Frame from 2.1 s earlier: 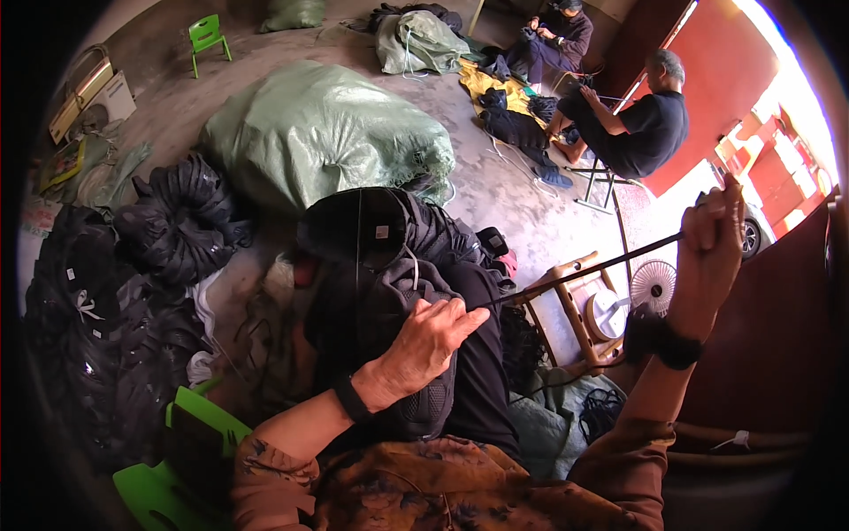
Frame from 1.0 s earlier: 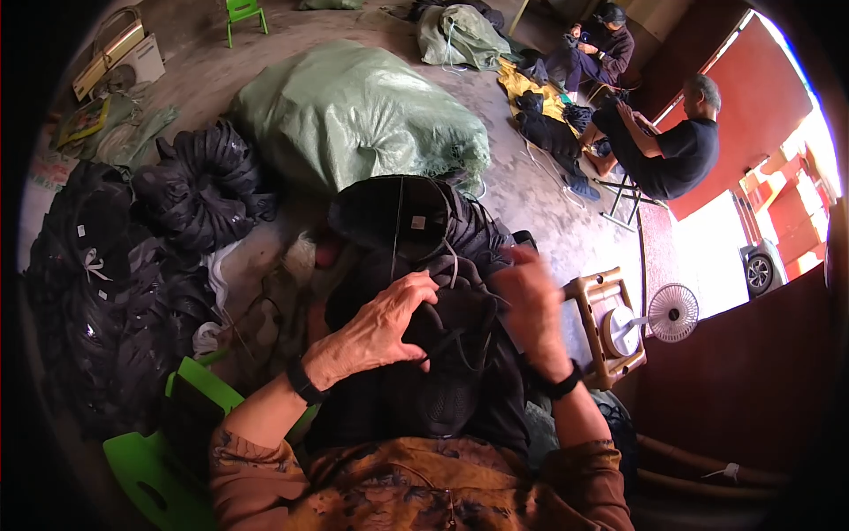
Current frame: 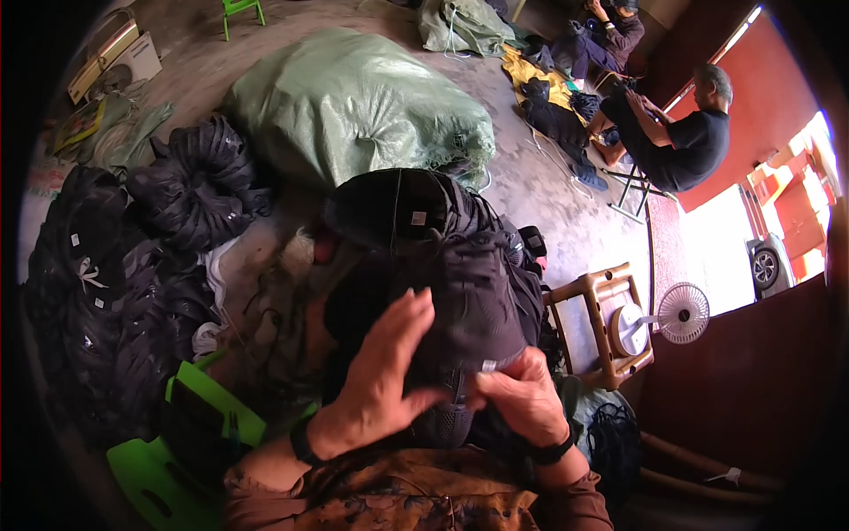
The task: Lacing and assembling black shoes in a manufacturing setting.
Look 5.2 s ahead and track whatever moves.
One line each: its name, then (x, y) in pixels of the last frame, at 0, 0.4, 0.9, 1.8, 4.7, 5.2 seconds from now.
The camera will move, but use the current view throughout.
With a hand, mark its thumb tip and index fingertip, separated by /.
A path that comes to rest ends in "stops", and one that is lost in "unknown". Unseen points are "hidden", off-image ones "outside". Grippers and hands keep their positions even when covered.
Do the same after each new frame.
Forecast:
black shoe upper: (464, 308) (390, 214) (414, 195) (391, 205) stops
black shoe upper: (442, 418) (442, 418) (443, 362) (448, 369) (437, 372) (437, 372)
left hand: (442, 395)/(439, 314) (340, 188)/(342, 197) (409, 275)/(372, 226) (418, 334)/(417, 279) (90, 327)/(91, 321) (93, 298)/(92, 291)
right hand: (481, 372)/(471, 363) (485, 317)/(475, 286) (458, 296)/(470, 272) (560, 315)/(544, 309) unknown

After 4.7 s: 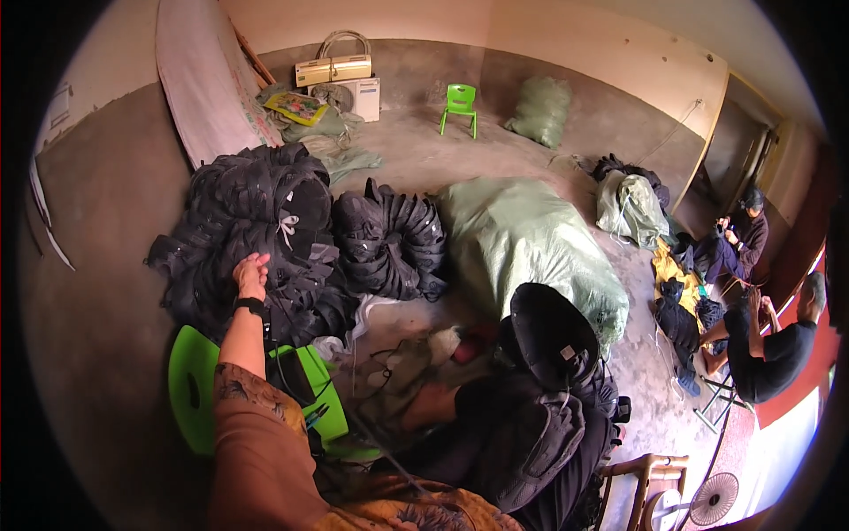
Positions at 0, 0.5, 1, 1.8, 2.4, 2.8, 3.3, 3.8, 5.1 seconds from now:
black shoelace: hidden hidden hidden (554, 504) (521, 475) stops
left hand: (255, 253)/(259, 251) (287, 243)/(288, 238) (559, 500)/(562, 505) (426, 415)/(446, 412) (504, 457)/(515, 442) (510, 472)/(518, 462) (509, 475)/(518, 462) (512, 475)/(521, 464) (516, 469)/(520, 462)

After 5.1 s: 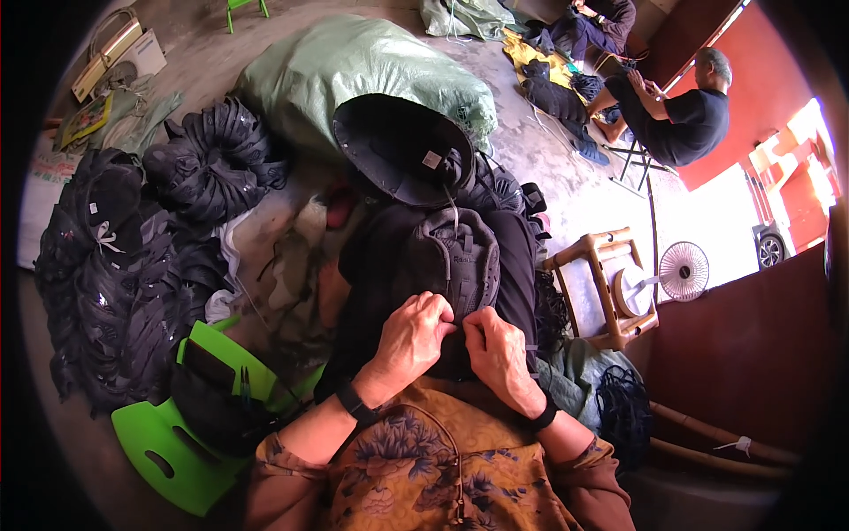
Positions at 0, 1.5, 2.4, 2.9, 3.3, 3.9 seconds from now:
right hand: (468, 325)/(471, 321) (718, 347)/(717, 335) (488, 339)/(491, 343) (495, 347)/(492, 338) (485, 331)/(495, 337) (479, 335)/(494, 346)

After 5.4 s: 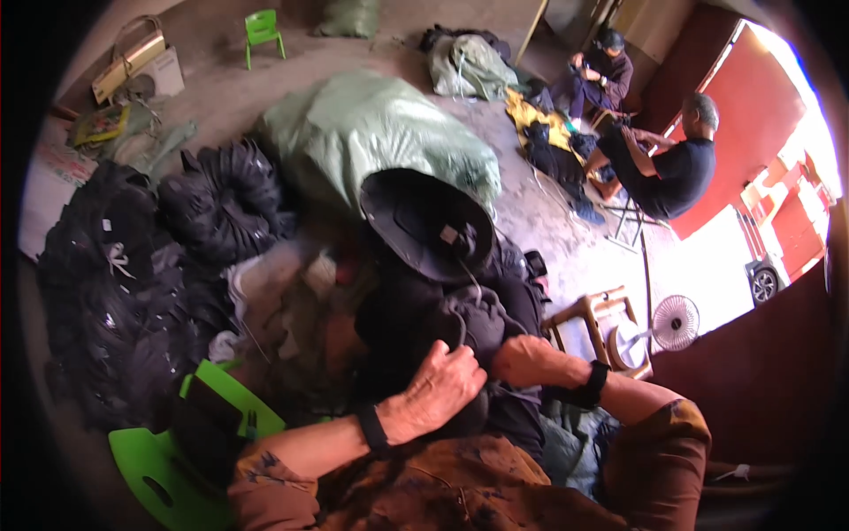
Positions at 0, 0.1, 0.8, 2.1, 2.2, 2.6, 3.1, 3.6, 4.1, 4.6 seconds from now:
black shoelace: (491, 378) (490, 380) (546, 380) (549, 367) (542, 369) (504, 374) (501, 370) (527, 329) (595, 301) (544, 352)
left hand: (464, 381)/(464, 379) (467, 386)/(467, 386) (455, 377)/(453, 373) (469, 409)/(481, 352) (471, 408)/(484, 351) (465, 414)/(473, 360) unknown
right hand: (496, 372)/(503, 370) (495, 375)/(504, 374) (666, 306)/(662, 300) (742, 293)/(740, 280) (754, 305)/(753, 296) (551, 330)/(539, 339) (518, 362)/(514, 373) (583, 266)/(568, 268) (729, 160)/(696, 138) (621, 301)/(616, 297)

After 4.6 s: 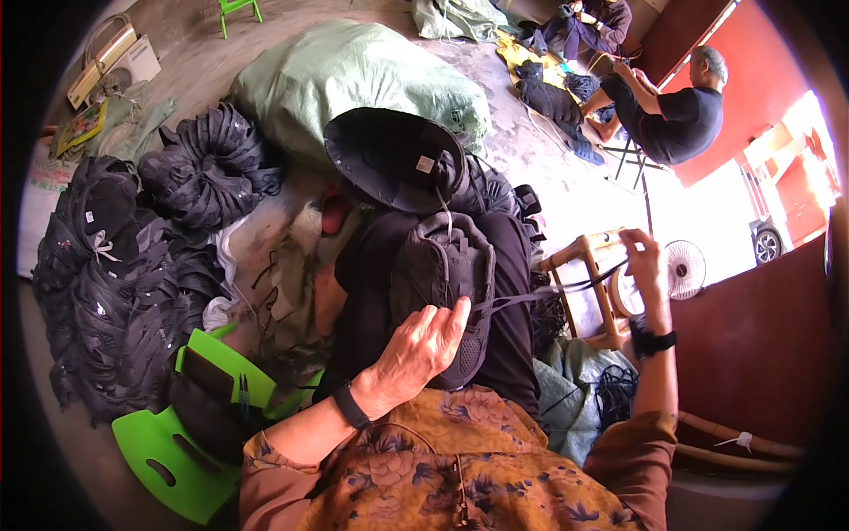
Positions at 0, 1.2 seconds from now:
black shoelace: (537, 295) (478, 298)
left hand: (438, 331)/(465, 299) (429, 337)/(433, 333)
right hand: (623, 242)/(617, 237) (484, 278)/(468, 290)

